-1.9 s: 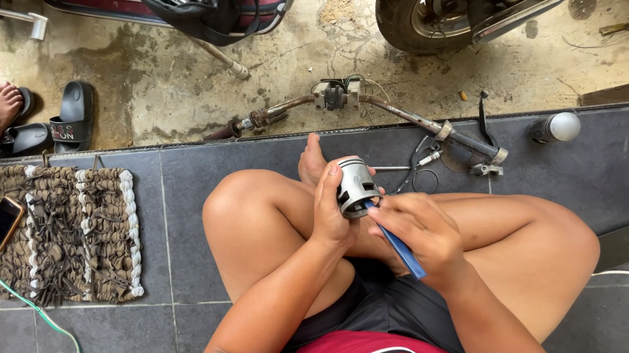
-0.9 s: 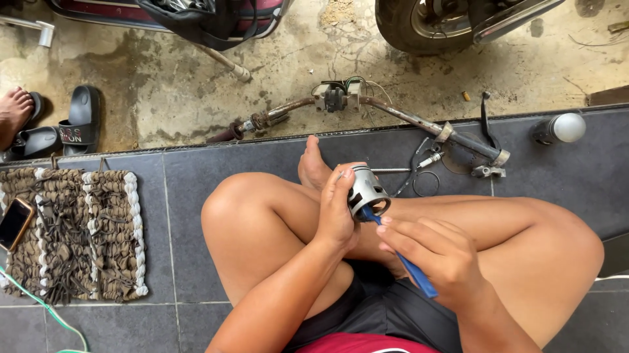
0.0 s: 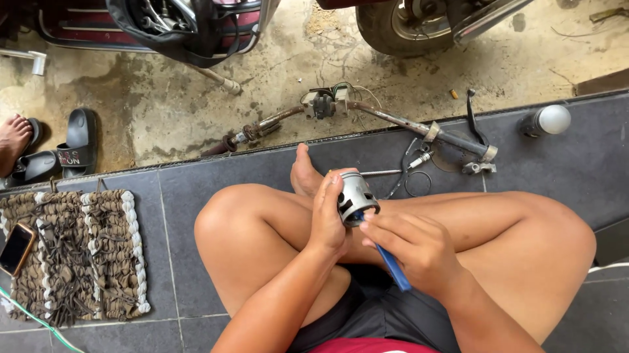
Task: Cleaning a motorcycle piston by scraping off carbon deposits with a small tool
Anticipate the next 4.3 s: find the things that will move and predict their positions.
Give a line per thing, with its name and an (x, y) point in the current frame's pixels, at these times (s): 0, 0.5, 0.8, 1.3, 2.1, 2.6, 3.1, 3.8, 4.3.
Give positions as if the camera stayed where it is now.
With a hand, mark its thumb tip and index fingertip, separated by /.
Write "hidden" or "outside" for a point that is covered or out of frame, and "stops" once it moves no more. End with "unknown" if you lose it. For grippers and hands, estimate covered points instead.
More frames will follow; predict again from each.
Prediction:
silver motorcycle piston: (357, 198) (356, 199) (356, 200) (360, 199) (348, 200) (347, 202) (349, 202) (344, 200) (343, 201)
blue toothbrush: (386, 253) (392, 250) (392, 256) (402, 253) (400, 250) (406, 245) (410, 244) (409, 233) (406, 237)
left hand: (338, 176)/(355, 174) (336, 177)/(351, 171) (337, 175)/(352, 170) (338, 181)/(347, 167) (329, 180)/(350, 174) (329, 181)/(351, 172) (327, 181)/(349, 172) (325, 188)/(339, 170) (331, 183)/(337, 163)
right hand: (368, 249)/(365, 235) (363, 237)/(364, 230) (364, 236)/(364, 229) (377, 237)/(371, 229) (377, 240)/(372, 231) (382, 239)/(375, 228) (381, 236)/(376, 226) (385, 228)/(379, 217) (380, 230)/(373, 219)

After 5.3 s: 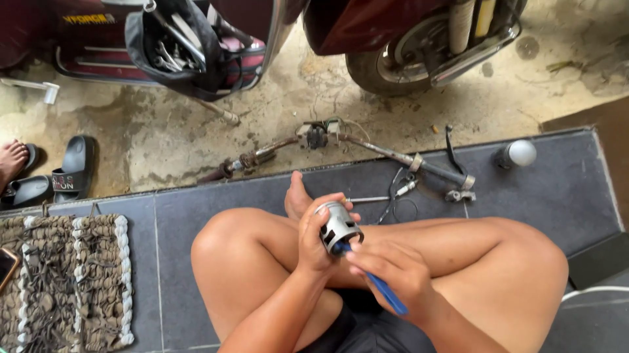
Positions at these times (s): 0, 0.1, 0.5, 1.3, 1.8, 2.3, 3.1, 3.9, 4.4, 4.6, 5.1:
silver motorcycle piston: (338, 227) (338, 229) (338, 229) (331, 227) (335, 227) (336, 227) (344, 231) (342, 226) (346, 228) (352, 227) (356, 232)
blue toothbrush: (374, 278) (372, 276) (375, 273) (393, 257) (383, 272) (374, 282) (384, 272) (378, 266) (388, 269) (403, 267) (398, 261)
left hand: (326, 211)/(341, 199) (326, 211)/(340, 199) (328, 210)/(342, 199) (317, 212)/(328, 196) (320, 211)/(334, 197) (325, 210)/(337, 198) (333, 205)/(341, 198) (331, 209)/(341, 195) (335, 207)/(346, 202) (338, 206)/(351, 203) (347, 207)/(362, 208)
right hand: (355, 268)/(350, 258) (354, 266)/(349, 256) (358, 265)/(352, 254) (371, 245)/(368, 244) (359, 257)/(357, 247) (350, 259)/(347, 253) (359, 256)/(357, 245) (359, 268)/(358, 246) (366, 259)/(362, 246) (379, 263)/(372, 249) (383, 260)/(374, 249)

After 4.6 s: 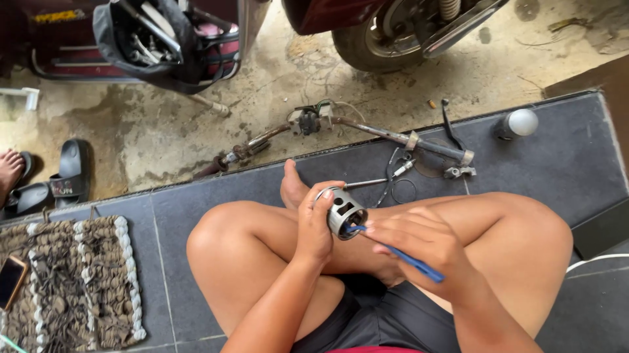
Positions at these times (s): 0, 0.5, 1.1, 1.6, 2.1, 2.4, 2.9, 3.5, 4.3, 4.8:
silver motorcycle piston: (345, 213) (350, 218) (346, 216) (354, 214) stops
blue toothbrush: (395, 251) (391, 245) (390, 239) (404, 244) (405, 234) (404, 234) (397, 233) (398, 238) (408, 249) (398, 257)
left hand: (329, 193)/(342, 188) (339, 193)/(355, 193) (332, 195)/(350, 190) (341, 192)/(355, 187) (337, 194)/(353, 188) (337, 193)/(353, 187) (341, 196)/(355, 190) (338, 197)/(351, 190) (344, 195)/(357, 194) (338, 197)/(356, 197)
right hand: (371, 249)/(363, 235) (375, 245)/(366, 235) (373, 239)/(365, 227) (381, 242)/(372, 232) (382, 230)/(373, 224) (381, 230)/(372, 224) (375, 229)/(370, 225) (374, 235)/(367, 229) (385, 242)/(376, 235) (387, 255)/(371, 243)

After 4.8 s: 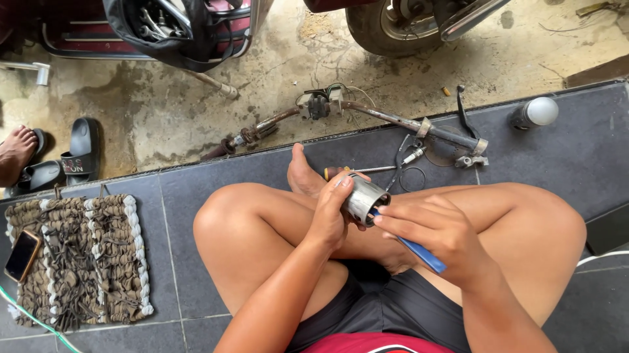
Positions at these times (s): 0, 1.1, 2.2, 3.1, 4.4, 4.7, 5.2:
blue toothbrush: (408, 241) (416, 248) (413, 246) (408, 246) (410, 244) (406, 258) (403, 259)
right hand: (396, 238)/(380, 226) (391, 242)/(384, 228) (395, 243)/(384, 227) (393, 243)/(381, 229) (385, 238)/(380, 224) (394, 247)/(377, 236) (390, 254)/(375, 239)

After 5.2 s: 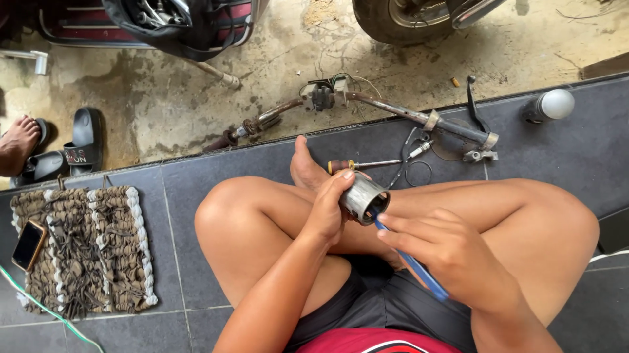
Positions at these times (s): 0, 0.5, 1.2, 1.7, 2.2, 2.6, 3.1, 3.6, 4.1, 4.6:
silver motorcycle piston: (364, 198) (368, 190) (363, 193) (357, 194) (350, 188) (346, 186) (347, 187) (345, 189) (349, 196) (351, 198)
blue toothbrush: (409, 257) (422, 233) (407, 243) (409, 256) (399, 251) (383, 238) (391, 236) (396, 237) (390, 252) (403, 243)
left hand: (353, 172)/(369, 178) (354, 186)/(372, 166) (348, 166)/(372, 172) (342, 173)/(357, 170) (331, 166)/(358, 162) (327, 169)/(355, 162) (312, 156)/(350, 144) (308, 158)/(349, 146) (325, 173)/(357, 162) (333, 177)/(359, 166)
right hand: (395, 251)/(380, 235) (402, 230)/(390, 218) (382, 229)/(376, 222) (383, 240)/(379, 235) (371, 234)/(365, 227) (361, 223)/(357, 218) (368, 226)/(362, 216) (365, 227)/(362, 218) (365, 230)/(358, 223) (372, 230)/(365, 223)

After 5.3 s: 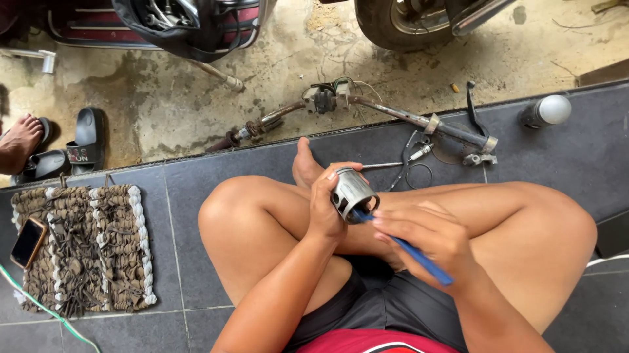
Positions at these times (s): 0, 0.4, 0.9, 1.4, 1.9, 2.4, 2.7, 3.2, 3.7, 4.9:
blue toothbrush: (406, 246) (410, 227) (413, 231) (409, 243) (413, 245) (404, 256) (402, 253) (410, 246) (404, 235) (397, 236)
right hand: (376, 231)/(372, 224) (381, 220)/(376, 213) (383, 223)/(381, 219) (378, 231)/(374, 224) (383, 233)/(379, 225) (378, 239)/(370, 232) (381, 236)/(371, 229) (392, 245)/(375, 228) (375, 222)/(369, 216) (375, 224)/(366, 219)

